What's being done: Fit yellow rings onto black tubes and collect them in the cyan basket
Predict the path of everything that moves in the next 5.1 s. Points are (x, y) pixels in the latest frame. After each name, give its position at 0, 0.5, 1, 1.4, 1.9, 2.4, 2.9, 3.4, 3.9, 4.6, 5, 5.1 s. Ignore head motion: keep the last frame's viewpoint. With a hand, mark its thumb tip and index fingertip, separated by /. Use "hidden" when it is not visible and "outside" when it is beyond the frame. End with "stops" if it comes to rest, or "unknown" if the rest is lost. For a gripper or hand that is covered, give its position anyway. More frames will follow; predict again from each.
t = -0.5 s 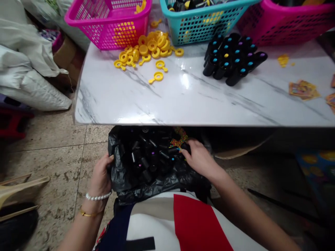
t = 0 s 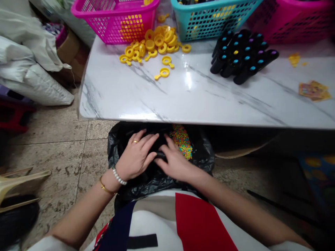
black tube with blue dot: hidden hidden hidden (182, 151) (176, 144) (179, 136) (185, 139) (177, 129) (181, 141) (253, 85) stops
bin lined with black plastic bag: (160, 162) (160, 162) (160, 162) (160, 162) (160, 162) (160, 162) (160, 162) (160, 162) (160, 162) (153, 161) stops
left hand: (151, 152)/(154, 137) (170, 138)/(172, 131) (183, 166)/(175, 154) (183, 162)/(181, 148) (174, 148)/(177, 144) (172, 156)/(167, 155) (175, 154)/(176, 149) (176, 154)/(174, 150) (172, 157)/(169, 151) (120, 157)/(110, 149) (126, 166)/(127, 163) (126, 169)/(125, 164)
right hand: (158, 156)/(160, 149) (173, 154)/(169, 144) (179, 140)/(176, 138) (184, 131)/(180, 148) (175, 150)/(175, 145) (177, 139)/(181, 142) (180, 140)/(182, 134) (172, 130)/(176, 133) (178, 144)/(180, 137) (245, 96)/(267, 88) (173, 145)/(167, 143) (175, 147)/(169, 146)

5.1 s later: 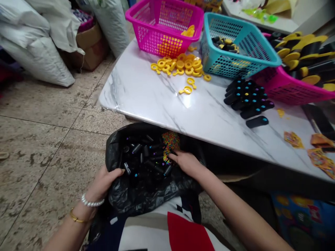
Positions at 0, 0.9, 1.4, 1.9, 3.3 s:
left hand: (125, 170)/(123, 164) (122, 163)/(128, 160) (124, 161)/(128, 158) (128, 162)/(131, 161) (128, 163)/(128, 164)
right hand: (175, 159)/(170, 157) (179, 157)/(171, 151) (178, 156)/(183, 158) (174, 144)/(175, 138) (181, 152)/(182, 147)

